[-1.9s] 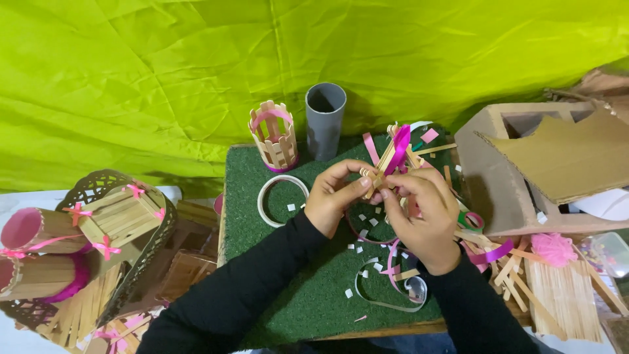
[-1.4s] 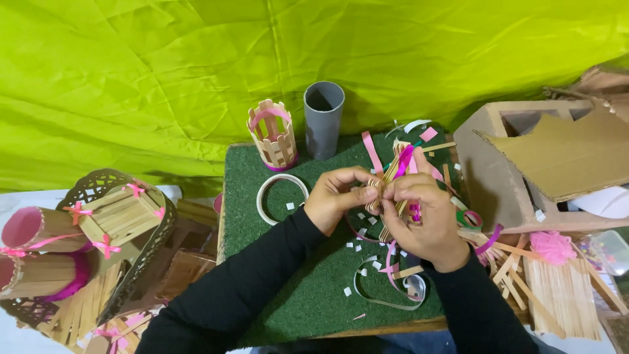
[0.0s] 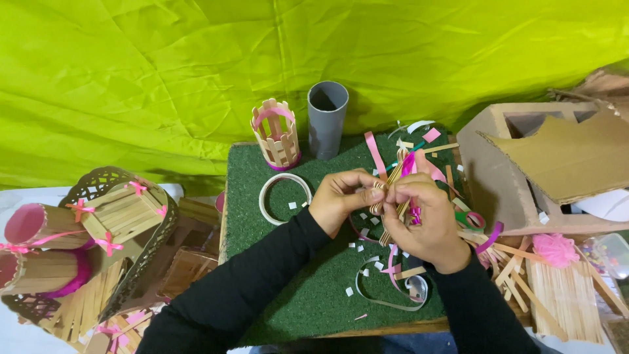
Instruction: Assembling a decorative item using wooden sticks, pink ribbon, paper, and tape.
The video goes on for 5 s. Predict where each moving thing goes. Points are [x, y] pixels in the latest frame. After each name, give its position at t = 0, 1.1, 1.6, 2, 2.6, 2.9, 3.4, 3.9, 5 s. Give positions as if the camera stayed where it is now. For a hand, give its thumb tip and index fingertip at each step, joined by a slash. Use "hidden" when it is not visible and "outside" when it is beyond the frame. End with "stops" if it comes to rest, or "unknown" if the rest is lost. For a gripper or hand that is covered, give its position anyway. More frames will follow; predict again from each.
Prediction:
left hand: [384, 195]/[386, 186] [381, 188]/[384, 180] [387, 200]/[390, 188] [389, 201]/[392, 192] [385, 204]/[388, 193] [389, 207]/[392, 196] [388, 204]/[390, 196] [391, 207]/[391, 198] [388, 213]/[392, 198]
right hand: [383, 203]/[395, 187] [390, 191]/[393, 189] [388, 193]/[389, 198] [390, 198]/[391, 200] [385, 204]/[400, 197] [390, 196]/[403, 196] [388, 207]/[410, 221] [390, 209]/[401, 219] [396, 211]/[420, 218]

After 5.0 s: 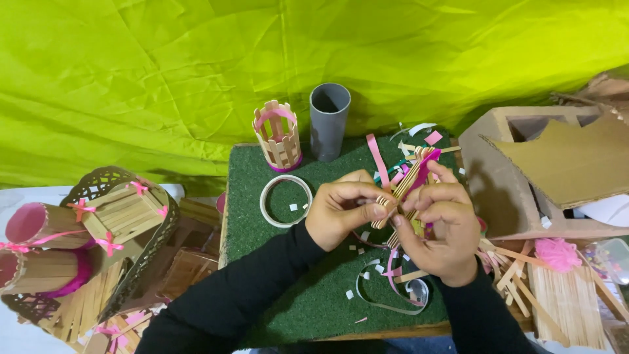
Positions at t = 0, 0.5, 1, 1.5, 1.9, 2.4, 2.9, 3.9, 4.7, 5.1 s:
left hand: [389, 214]/[393, 200] [389, 228]/[392, 209] [390, 222]/[390, 204] [389, 226]/[391, 207] [395, 227]/[395, 210] [392, 225]/[392, 206] [391, 227]/[392, 210] [389, 218]/[392, 202] [388, 209]/[389, 198] [392, 215]/[392, 202]
right hand: [397, 212]/[421, 220] [404, 205]/[416, 202] [400, 218]/[428, 238] [396, 223]/[426, 245] [394, 225]/[421, 240] [394, 224]/[433, 237] [396, 220]/[436, 236] [395, 219]/[430, 212] [388, 224]/[420, 226] [387, 224]/[410, 227]

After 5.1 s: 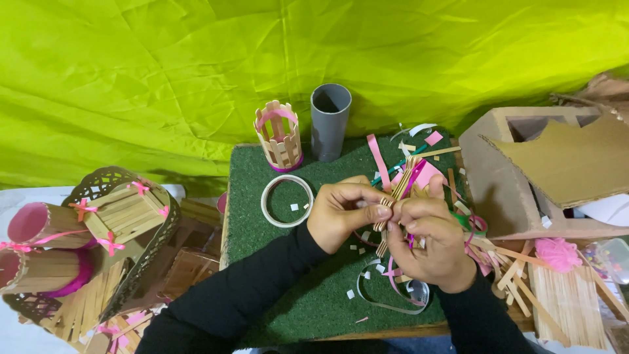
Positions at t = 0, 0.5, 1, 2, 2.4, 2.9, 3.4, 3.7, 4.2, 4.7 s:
wooden stick frame with magenta ribbon: [398, 198] [400, 198] [398, 198] [401, 187] [400, 189] [399, 184] [397, 181] [397, 184] [401, 192] [402, 193]
left hand: [393, 215]/[393, 202] [393, 212]/[393, 202] [392, 213]/[392, 202] [393, 213]/[393, 196] [389, 206]/[391, 193] [393, 211]/[393, 196] [390, 209]/[390, 195] [389, 206]/[390, 191] stops
right hand: [387, 224]/[411, 226] [396, 213]/[403, 216] [394, 205]/[396, 213] [390, 208]/[395, 207] [395, 199]/[394, 201] [391, 206]/[394, 206] [393, 202]/[392, 203] [396, 199]/[391, 202] [391, 208]/[392, 209] [388, 207]/[389, 210]

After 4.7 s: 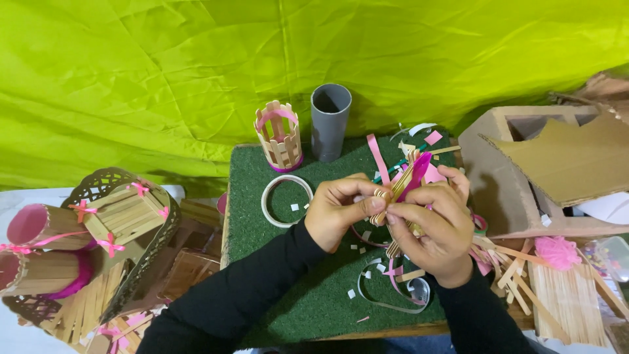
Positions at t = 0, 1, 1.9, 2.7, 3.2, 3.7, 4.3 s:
wooden stick frame with magenta ribbon: [403, 193] [397, 182] [398, 182] [401, 184] [403, 190] [398, 181] [366, 142]
left hand: [387, 203]/[391, 193] [388, 207]/[388, 191] [391, 211]/[389, 196] [392, 213]/[392, 198] [392, 211]/[392, 198] [385, 200]/[386, 186] [337, 174]/[341, 160]
right hand: [389, 207]/[390, 209] [391, 204]/[394, 214] [394, 204]/[395, 213] [395, 206]/[400, 215] [406, 201]/[409, 210] [392, 201]/[395, 201] [459, 181]/[458, 169]

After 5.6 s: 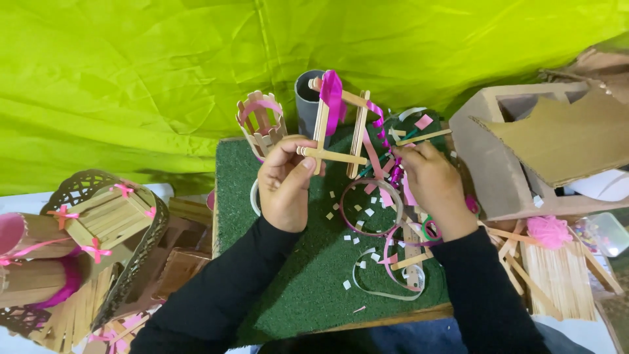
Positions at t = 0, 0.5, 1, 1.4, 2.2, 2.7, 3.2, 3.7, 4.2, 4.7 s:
wooden stick frame with magenta ribbon: [339, 126] [339, 128] [346, 134] [357, 138] [375, 144] [377, 145] [378, 146] [374, 144] [357, 136] [365, 159]
small magenta ribbon piece: hidden [416, 167] [381, 175] [358, 183] [355, 176] [355, 178] [354, 178] [349, 177] [339, 178] [331, 179]
left hand: [312, 163]/[314, 145] [314, 160]/[316, 145] [323, 166]/[325, 152] [333, 168]/[335, 154] [348, 177]/[352, 162] [349, 179]/[352, 164] [353, 181]/[355, 165] [351, 187]/[349, 166] [332, 167]/[327, 157] [323, 158]/[303, 131]
right hand: [404, 161]/[396, 154] [425, 165]/[416, 154] [373, 185]/[384, 170] [359, 190]/[364, 179] [361, 182]/[360, 178] [359, 185]/[362, 176] [358, 185]/[360, 178] [354, 189]/[353, 179] [380, 185]/[383, 186] [437, 162]/[448, 159]

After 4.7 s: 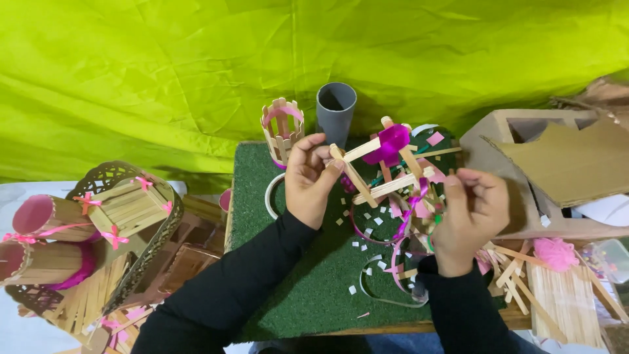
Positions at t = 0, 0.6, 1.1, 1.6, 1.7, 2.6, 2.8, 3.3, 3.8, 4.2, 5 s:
wooden stick frame with magenta ribbon: [381, 165] [379, 166] [393, 150] [396, 144] [393, 147] [395, 120] [391, 117] [395, 110] stops
small magenta ribbon piece: [347, 182] hidden hidden [361, 148] [359, 152] [363, 127] [361, 126] [365, 117] stops
left hand: [341, 162]/[323, 135] [341, 161]/[316, 152] [357, 170]/[339, 160] [366, 179]/[348, 136] [367, 179]/[352, 140] [345, 162]/[341, 142] [347, 160]/[342, 141] [345, 159]/[341, 143] [345, 160]/[338, 138] stops
right hand: [451, 172]/[463, 170] [397, 172]/[411, 164] [415, 144]/[422, 136] [423, 148]/[429, 142] [420, 150]/[425, 145] [414, 117]/[420, 108] [412, 113]/[416, 104] [413, 111]/[422, 93] stops

